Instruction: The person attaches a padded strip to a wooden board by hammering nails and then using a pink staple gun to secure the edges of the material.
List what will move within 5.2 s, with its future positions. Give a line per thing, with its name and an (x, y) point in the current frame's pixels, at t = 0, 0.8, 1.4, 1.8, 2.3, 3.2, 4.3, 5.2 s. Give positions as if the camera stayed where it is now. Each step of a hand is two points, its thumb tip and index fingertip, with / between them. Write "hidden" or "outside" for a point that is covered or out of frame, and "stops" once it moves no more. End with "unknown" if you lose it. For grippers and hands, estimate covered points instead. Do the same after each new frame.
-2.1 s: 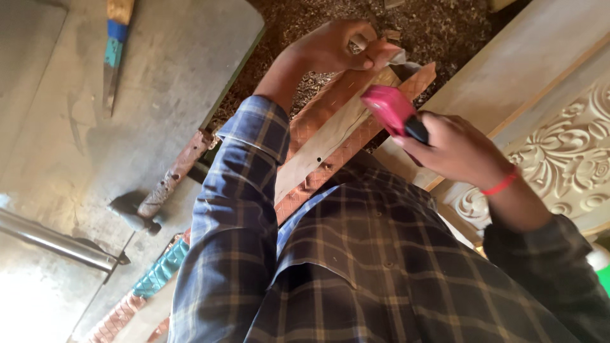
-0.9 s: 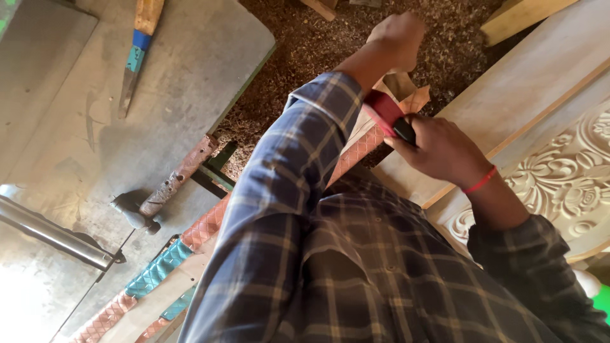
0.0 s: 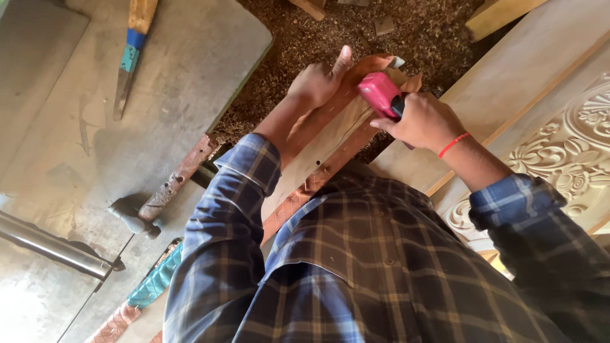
pink staple gun: (384, 97) (380, 194) (189, 245) (141, 222) (91, 197) stops
wooden-handled hammer: (162, 195) (162, 195) (162, 195) (162, 195) (149, 176) (168, 252) (119, 332) (105, 342)
long wooden board with orange and teal padding: (173, 293) (129, 333) outside outside outside outside outside outside
left hand: (347, 54)/(331, 92) (303, 115)/(294, 114) (181, 274)/(153, 270) (185, 305)/(167, 306) (163, 308)/(142, 313) (177, 283)/(159, 281) (184, 285)/(167, 284) (188, 284)/(172, 278)
right hand: (375, 125)/(404, 117) (390, 216)/(402, 204) (240, 238)/(247, 222) unknown

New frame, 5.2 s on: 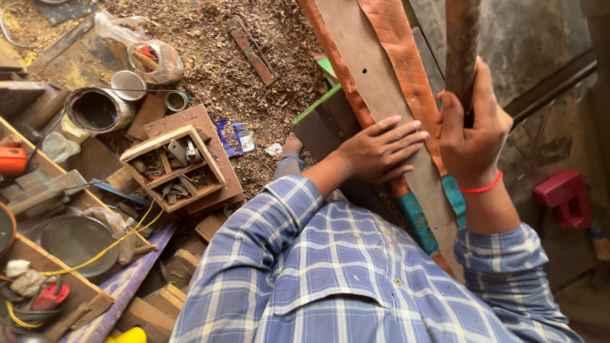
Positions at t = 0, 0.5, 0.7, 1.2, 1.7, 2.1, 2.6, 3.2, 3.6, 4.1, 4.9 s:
wooden-handled hammer: (461, 48) (478, 82) (427, 78) (436, 109) (431, 106) (472, 130) (467, 167) (489, 283) (511, 312) (497, 252) (510, 264)
long wooden board with orange and teal padding: (437, 210) (449, 223) (450, 226) (460, 233) (470, 242) (474, 247) (499, 261) outside outside (597, 286) (577, 272)
left hand: (411, 168)/(421, 141) (411, 165)/(422, 140) (412, 164)/(421, 140) (409, 162)/(419, 139) (408, 159)/(418, 138) (404, 157)/(414, 133) (403, 142)/(403, 99) (440, 167)/(456, 139) (462, 201)/(486, 177) (458, 192)/(479, 170) (457, 188)/(473, 168)
right hand: (451, 92)/(473, 60) (465, 134)/(493, 108) (434, 118)/(454, 92) (439, 155)/(461, 128) (435, 155)/(457, 129) (463, 184)/(484, 160) (457, 211)/(485, 193) (466, 308)/(492, 305) (474, 326)/(501, 327) (471, 282)/(502, 280) (480, 284)/(515, 284)

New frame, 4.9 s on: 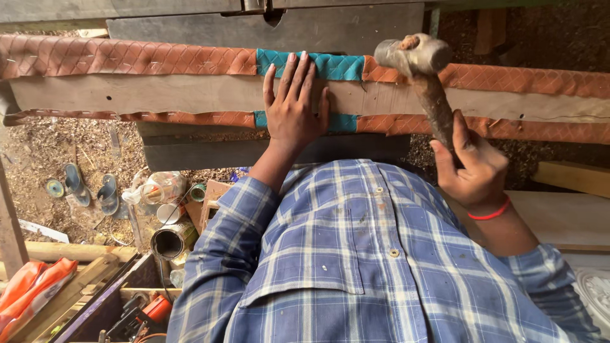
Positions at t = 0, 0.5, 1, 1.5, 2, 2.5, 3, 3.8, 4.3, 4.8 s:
wooden-handled hammer: (431, 93) (393, 98) (380, 74) (361, 30) (366, 1) (366, 6) (267, 97) (237, 141) (239, 151) (255, 83)
long wooden board with orange and teal padding: (309, 93) (308, 92) (310, 92) (300, 98) (319, 104) (326, 121) (317, 126) (322, 125) (326, 120) (321, 122)
left hand: (323, 90)/(311, 63) (316, 115)/(315, 99) (320, 110)/(304, 79) (286, 118)/(276, 101) (259, 107)/(233, 83) (284, 114)/(249, 89) (281, 120)/(255, 89) (280, 118)/(257, 87) stops
right hand: (434, 138)/(451, 107) (412, 141)/(420, 109) (400, 123)/(405, 89) (362, 45)/(355, 25) (384, 36)/(395, 5) (375, 18)/(377, 13) (334, 115)/(321, 74) (332, 130)/(312, 97) (330, 127)/(312, 96) (337, 59)/(314, 36)

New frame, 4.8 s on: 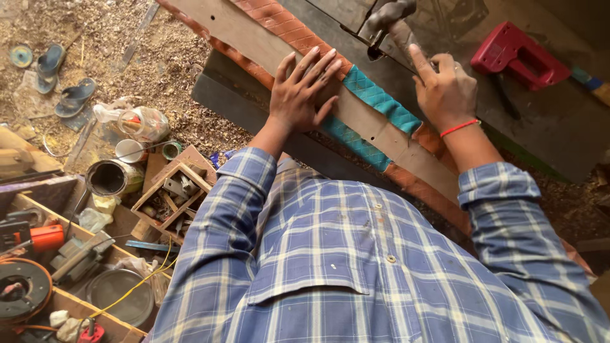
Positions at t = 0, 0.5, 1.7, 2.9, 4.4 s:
pink staple gun: (517, 57) (517, 57) (489, 100) (457, 110) (393, 68)
wooden-handled hammer: (405, 43) (440, 52) stops
long wooden board with orange and teal padding: (368, 122) (371, 124) (358, 113) (353, 112) (361, 103)
left hand: (334, 99)/(338, 60) (337, 101)/(345, 70) (380, 126)/(387, 86) (365, 120)/(372, 92) (352, 116)/(355, 93)
right hand: (412, 80)/(411, 48) (491, 81)/(530, 51) (485, 122)/(498, 101) (475, 128)/(470, 101) (435, 75)/(426, 63)

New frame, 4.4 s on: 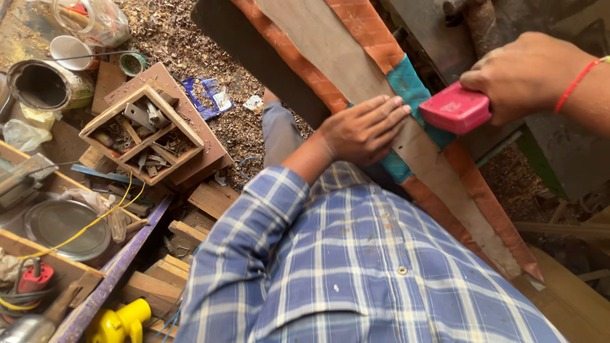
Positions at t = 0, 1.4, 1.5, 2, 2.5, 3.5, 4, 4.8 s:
pink staple gun: (459, 107) (535, 74) stops
wooden-handled hammer: (481, 24) (467, 57) (469, 58) (477, 177) (466, 168) (453, 179) (557, 219) (550, 253)
long wooden board with orange and teal padding: (405, 129) (393, 144) (392, 143) (388, 148) (388, 143) (388, 137) (390, 135) (404, 133)
left hand: (391, 140)/(401, 116) (381, 152)/(403, 124) (381, 151)/(400, 121) (377, 146)/(395, 119) (374, 144)/(395, 116) (378, 146)/(397, 117) (414, 185)/(452, 154) (418, 195)/(438, 188)
right hand: (489, 108)/(481, 91) (457, 83)/(490, 63) (463, 82)/(485, 67) (451, 193)/(486, 163) (441, 185)/(474, 161) (429, 196)/(458, 169) (512, 218)/(542, 213) (516, 242)/(536, 235)

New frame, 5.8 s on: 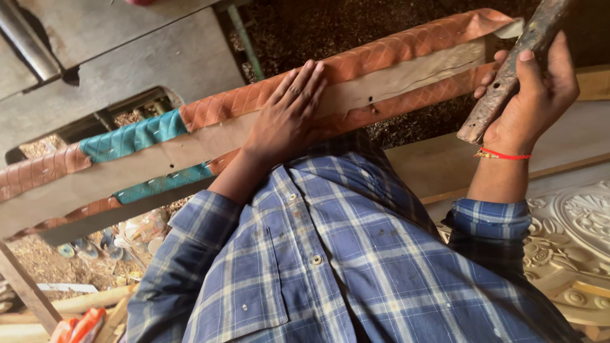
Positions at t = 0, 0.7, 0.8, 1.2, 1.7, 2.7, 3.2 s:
wooden-handled hammer: (522, 57) (521, 22) (519, 13) outside outside (548, 31) (603, 26)
long wooden board with orange and teal padding: (148, 162) (229, 81) (234, 75) (260, 85) (268, 110) (251, 104) (249, 104)
left hand: (329, 129)/(323, 76) (312, 108)/(312, 102) (300, 109)/(302, 102) (340, 75)/(338, 49) (445, 23)/(397, 44) (432, 31)/(389, 44) (432, 28)/(386, 42)
right hand: (522, 55)/(542, 20) (514, 38)/outside (518, 21)/outside (602, 66)/outside (574, 69)/outside (533, 64)/(574, 31) (567, 62)/outside

